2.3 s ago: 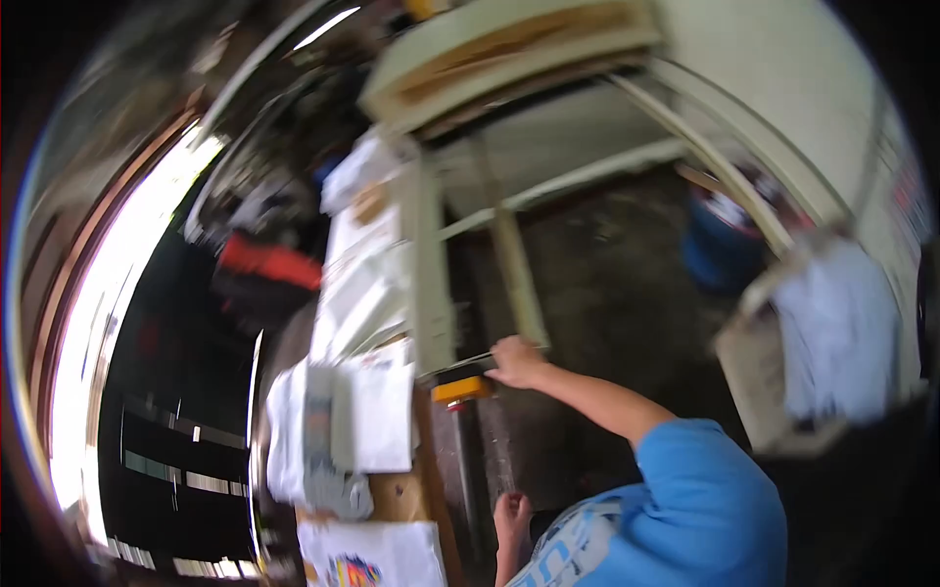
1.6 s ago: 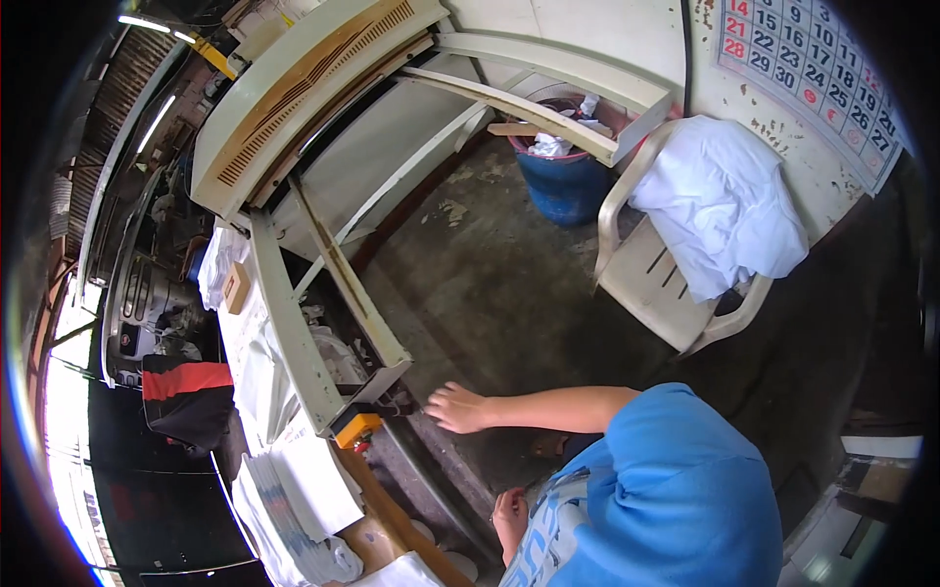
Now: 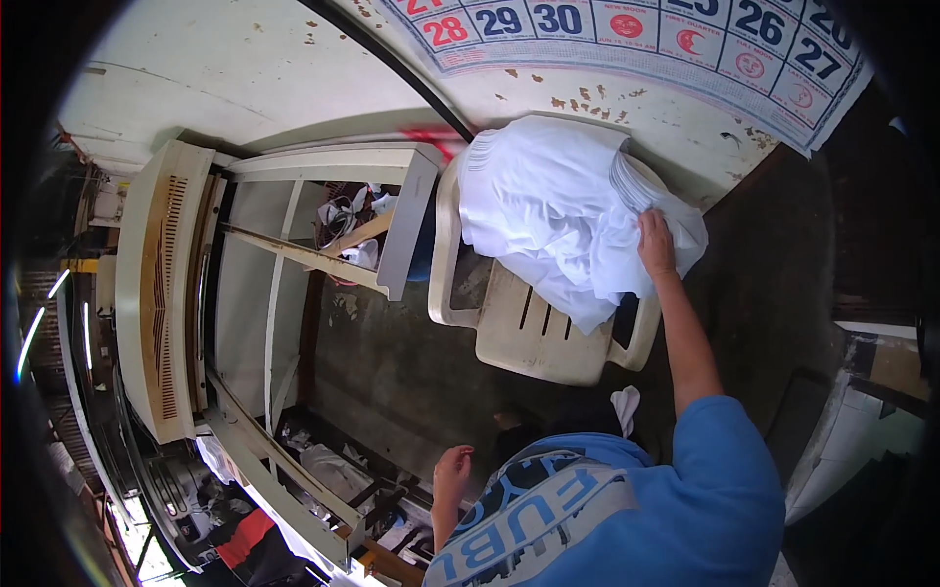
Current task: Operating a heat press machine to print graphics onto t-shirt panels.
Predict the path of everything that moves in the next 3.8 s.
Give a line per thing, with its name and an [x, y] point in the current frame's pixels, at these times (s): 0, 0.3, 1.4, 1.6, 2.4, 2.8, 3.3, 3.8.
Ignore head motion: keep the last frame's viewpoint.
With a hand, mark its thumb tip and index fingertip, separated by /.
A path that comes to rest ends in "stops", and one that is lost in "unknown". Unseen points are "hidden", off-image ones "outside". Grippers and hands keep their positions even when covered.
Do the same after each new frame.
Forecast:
blank white t-shirt panel: [573, 220] [576, 223] [439, 364] [399, 476] [476, 391] [550, 309] [437, 361] [437, 361]
blank white t-shirt panel: [573, 220] [576, 223] [439, 364] [399, 476] [476, 391] [550, 309] [437, 361] [437, 361]
left hand: [467, 456]/[471, 449] [465, 449]/[469, 442] [479, 413]/[450, 378] [517, 382]/[485, 344] [388, 411]/[383, 398] [525, 403]/[528, 385] [479, 458]/[477, 448] [347, 515]/[340, 511]
right hand: [643, 227]/[641, 220] [643, 236]/[640, 229] [419, 300]/[373, 250] [306, 460]/[247, 407] [872, 129]/[850, 73] [730, 255]/[739, 228] [569, 307]/[551, 282] [414, 254]/[401, 232]

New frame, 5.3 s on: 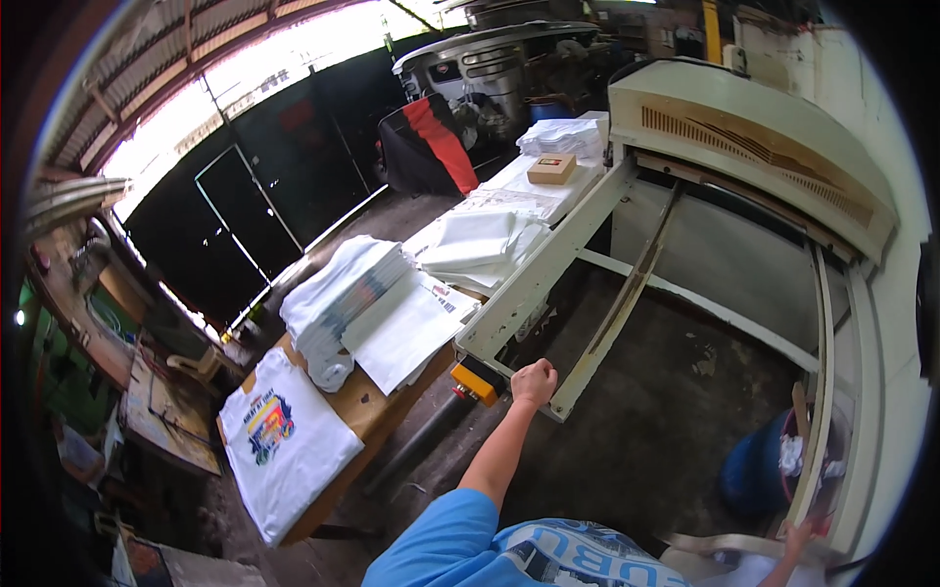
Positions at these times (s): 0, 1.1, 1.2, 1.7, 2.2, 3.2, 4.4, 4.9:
white t-shirt panel with printed graphic: hidden hidden hidden hidden [707, 179] [707, 179] [644, 295] [640, 308]
left hand: [551, 370]/[549, 372] [561, 389]/[545, 393] [555, 391]/[540, 395] [560, 391]/[542, 395] [556, 389]/[541, 391] [559, 445]/[552, 418] [542, 293]/[540, 291] [529, 300]/[526, 298]
right hand: [784, 527]/[806, 519] [785, 521]/[808, 511] [783, 522]/[805, 512] [782, 524]/[804, 518] [782, 520]/[806, 511] outside [507, 584]/[520, 582] [621, 563]/[624, 558]

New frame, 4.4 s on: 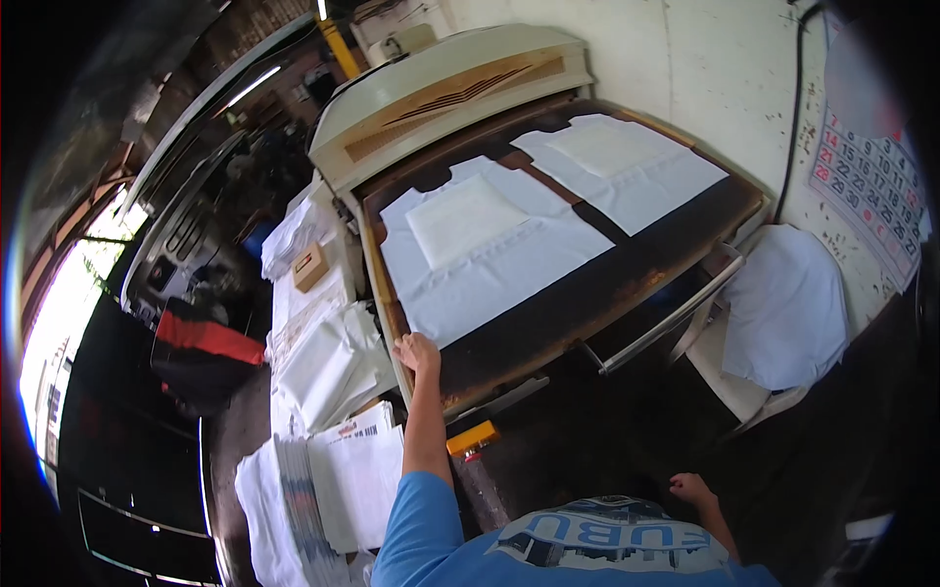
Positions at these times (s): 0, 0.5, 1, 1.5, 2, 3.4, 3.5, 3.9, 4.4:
white t-shirt panel with printed graphic: [485, 261] [495, 267] [451, 309] stops
white t-shirt panel with printed graphic: [629, 173] [629, 173] [640, 172] [627, 177] [654, 278] [634, 247] stops
white transfer paper sheet: [464, 220] [464, 220] [464, 220] [464, 220] [469, 299] [525, 389] [525, 392] [512, 396] [522, 382]
white transfer paper sheet: [602, 147] [602, 147] [602, 147] [602, 147] [602, 147] [541, 376] [539, 379] [521, 379] [532, 361]
left hand: [422, 340]/[418, 342] [431, 346]/[426, 348] [419, 547]/[415, 545] outside [432, 385]/[417, 385] [542, 465]/[553, 466] [541, 461]/[552, 463] [534, 451]/[542, 460] [531, 425]/[540, 426]
right hand: [671, 490]/[671, 480] [694, 379]/[691, 376] [626, 240]/[631, 236] [632, 226]/[635, 225] [652, 390]/[656, 387] [570, 461]/[564, 458] [571, 468]/[568, 466] [595, 407]/[596, 423] [600, 373]/[585, 376]

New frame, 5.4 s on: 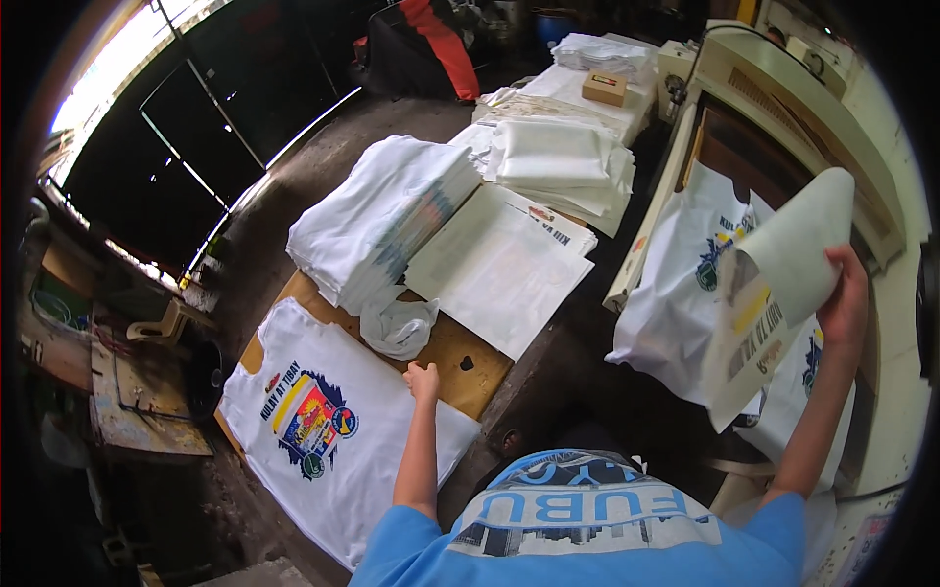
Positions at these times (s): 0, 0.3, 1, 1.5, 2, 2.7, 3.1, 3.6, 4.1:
white t-shirt panel with printed graphic: [805, 389] [805, 389] [805, 389] [805, 389] [805, 389] [805, 389] [799, 393] [792, 387] [830, 323]
white transfer paper sheet: [778, 286] [580, 189] [560, 113] [552, 152] stops
white transfer paper sheet: [778, 286] [582, 190] [559, 112] [552, 151] stops
left hand: [432, 364]/[414, 362] [445, 354]/[407, 361] [462, 369]/[412, 382] [459, 383]/[431, 399] [457, 365]/[432, 378] [565, 393]/[561, 381] [719, 430]/[710, 417] [729, 437]/[721, 443] [802, 243]/[793, 248]
right hand: [834, 247]/[820, 236] [652, 125]/[642, 123] [553, 152]/[558, 149] [545, 186]/[545, 198] [521, 329]/[516, 331] [656, 444]/[649, 443] [758, 489]/[751, 483] [788, 491]/[784, 484] [910, 392]/[910, 387]

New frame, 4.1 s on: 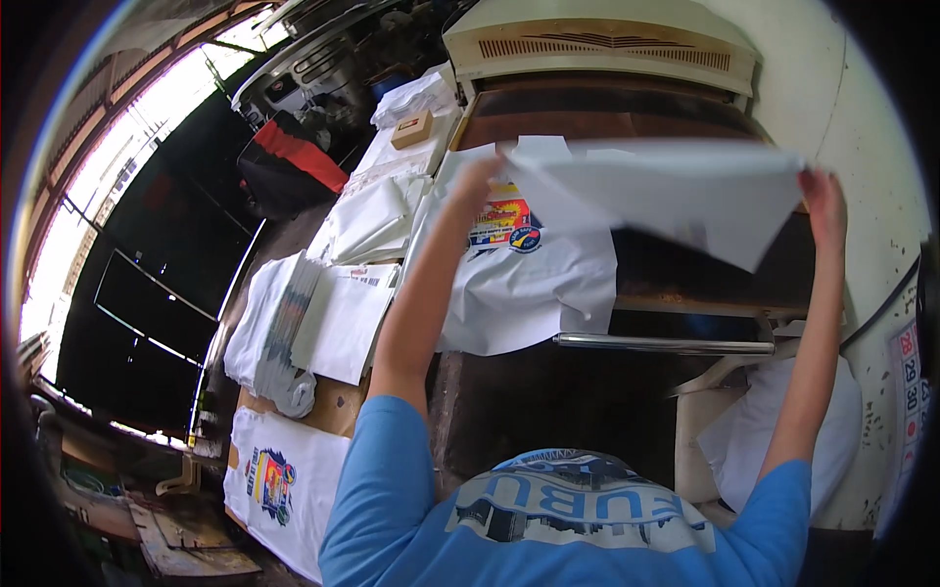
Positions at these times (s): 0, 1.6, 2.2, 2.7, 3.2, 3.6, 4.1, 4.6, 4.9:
white t-shirt panel with printed graphic: [517, 271] [600, 223] [397, 337] [315, 480] [254, 503] [165, 450] [242, 469] [296, 480] [293, 482]
white t-shirt panel with printed graphic: [668, 191] [486, 253] [364, 348] [299, 482] [244, 504] [162, 449] [233, 471] [287, 477] [289, 480]
left hand: [497, 155]/[505, 163] [409, 339]/[412, 347] [245, 435]/[232, 417] [217, 586]/[209, 586] outside [128, 547]/[129, 554] [264, 560]/[262, 565] [342, 574]/[338, 578] [352, 583]/[347, 586]
right hand: [820, 172]/[815, 167] [650, 337]/[659, 339] [585, 259]/[577, 226] [335, 257]/[327, 247] [206, 332]/[198, 321] [147, 302]/[143, 295] [291, 392]/[287, 387] [366, 415]/[362, 414] [376, 422]/[373, 421]

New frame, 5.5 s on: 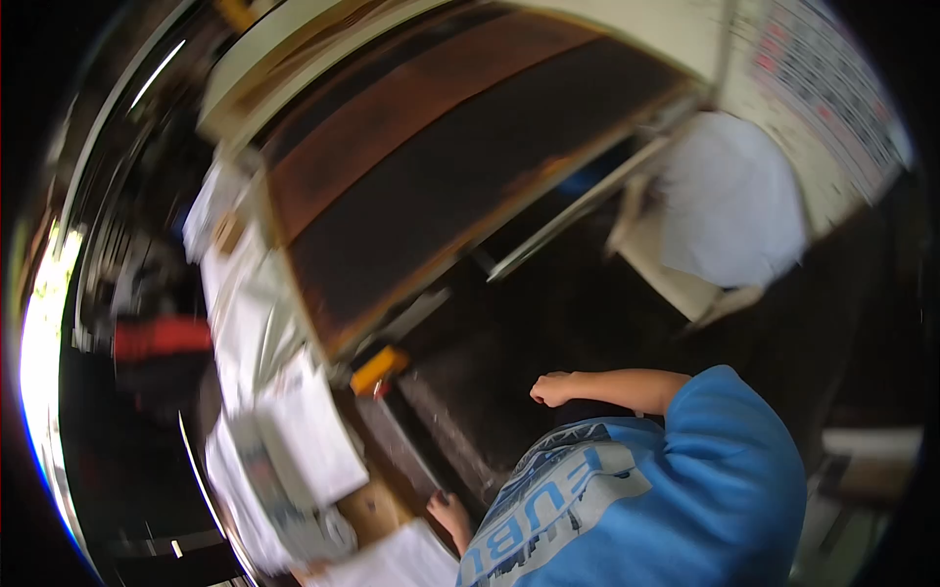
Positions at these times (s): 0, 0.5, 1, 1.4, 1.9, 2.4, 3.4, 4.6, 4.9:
blank white t-shirt panel: [730, 203] [730, 203] [730, 203] [731, 208] [770, 193] [766, 158] [572, 195] [422, 330] [405, 219]
blank white t-shirt panel: [730, 203] [730, 203] [730, 203] [731, 208] [770, 193] [766, 158] [575, 185] [707, 192] [726, 73]
left hand: [454, 494]/[443, 490] [526, 383]/[529, 374] [604, 329]/[604, 326] [678, 275]/[677, 270] [742, 216]/[751, 204] [767, 148]/[760, 131] [590, 195]/[598, 192] [276, 450]/[263, 428] [278, 108]/[288, 99]
right hand: [550, 398]/[542, 401] [658, 319]/[656, 323] [741, 298]/[735, 300] [757, 294]/[747, 306] [809, 237]/[806, 235] [840, 159]/[829, 140] [568, 74]/[557, 55] [833, 87]/[824, 79] outside

